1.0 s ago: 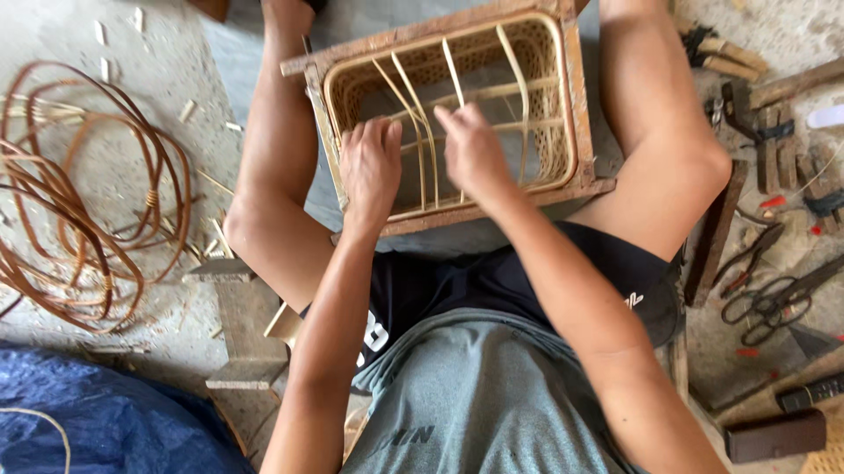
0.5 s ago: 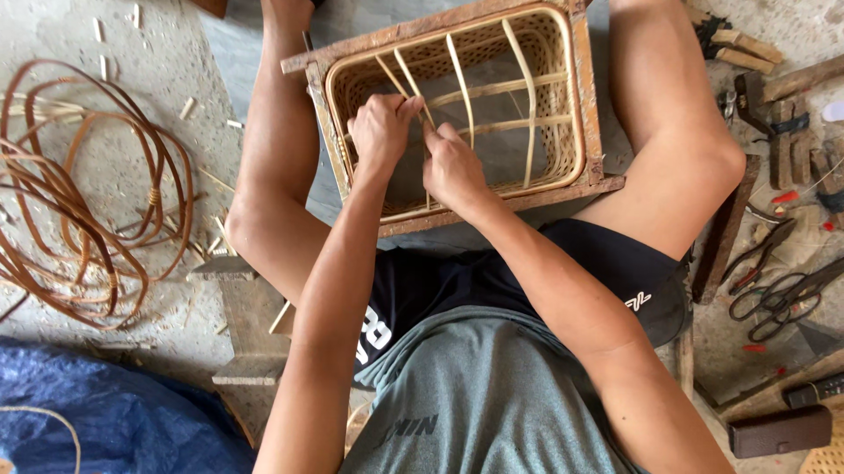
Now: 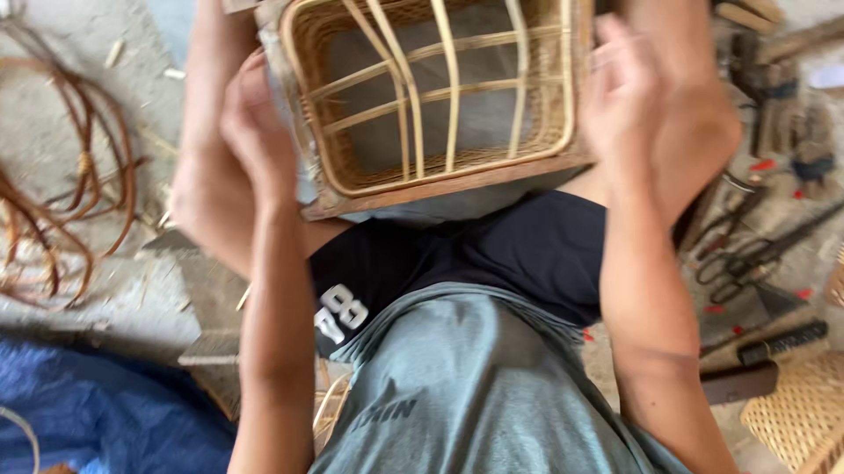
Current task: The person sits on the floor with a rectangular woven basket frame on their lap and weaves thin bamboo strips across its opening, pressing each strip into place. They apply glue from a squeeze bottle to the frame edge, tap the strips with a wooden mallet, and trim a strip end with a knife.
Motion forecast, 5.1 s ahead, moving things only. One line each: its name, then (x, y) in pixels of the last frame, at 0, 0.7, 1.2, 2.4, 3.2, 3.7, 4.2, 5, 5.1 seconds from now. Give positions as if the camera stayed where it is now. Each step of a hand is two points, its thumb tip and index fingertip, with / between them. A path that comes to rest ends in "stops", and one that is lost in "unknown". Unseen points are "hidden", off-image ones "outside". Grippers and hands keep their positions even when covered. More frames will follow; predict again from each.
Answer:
rectangular woven basket in wooden frame: (433, 90) (428, 79) outside (416, 24) (422, 77) (412, 59) (415, 36) (402, 4) (404, 6)
knife with dark blade and wooden handle: hidden hidden hidden hidden hidden hidden (799, 93) outside outside
left hand: (268, 72)/(270, 55) (298, 84)/(313, 89) outside (347, 107)/(312, 62) (349, 124)/(322, 88) (327, 135)/(317, 116) (335, 80)/(310, 56) (344, 44)/(306, 11) (344, 47)/(306, 11)
right hand: (605, 50)/(600, 15) (585, 54)/(570, 67) outside (521, 54)/outside (604, 54)/(632, 8) (678, 179)/(681, 172) (799, 65)/(802, 71) outside outside

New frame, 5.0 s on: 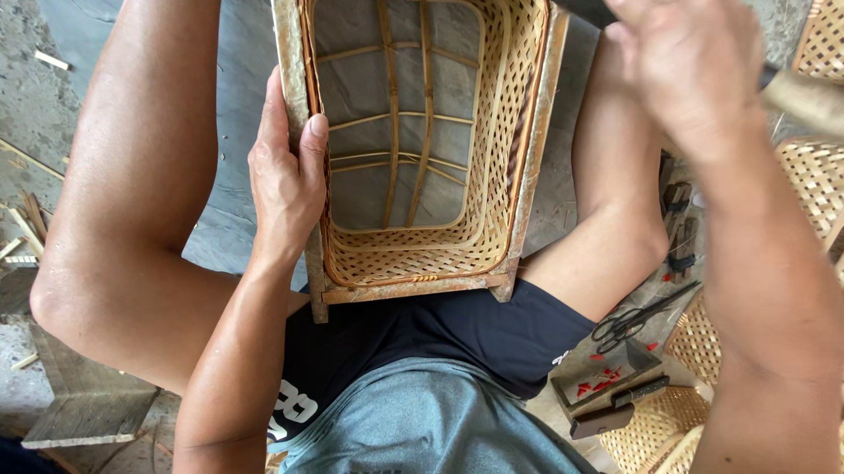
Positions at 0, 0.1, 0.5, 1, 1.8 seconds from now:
rectangular woven basket in wooden frame: (411, 125) (411, 124) (412, 126) (413, 133) (423, 260)
left hand: (320, 117)/(279, 69) (319, 118)/(277, 66) (318, 114)/(279, 60) (297, 98)/(279, 55) (319, 102)/(314, 109)
right hand: (617, 28)/(616, 12) (628, 24)/(635, 18) (621, 29)/(636, 17) (561, 178)/(550, 122) (424, 204)/(465, 161)

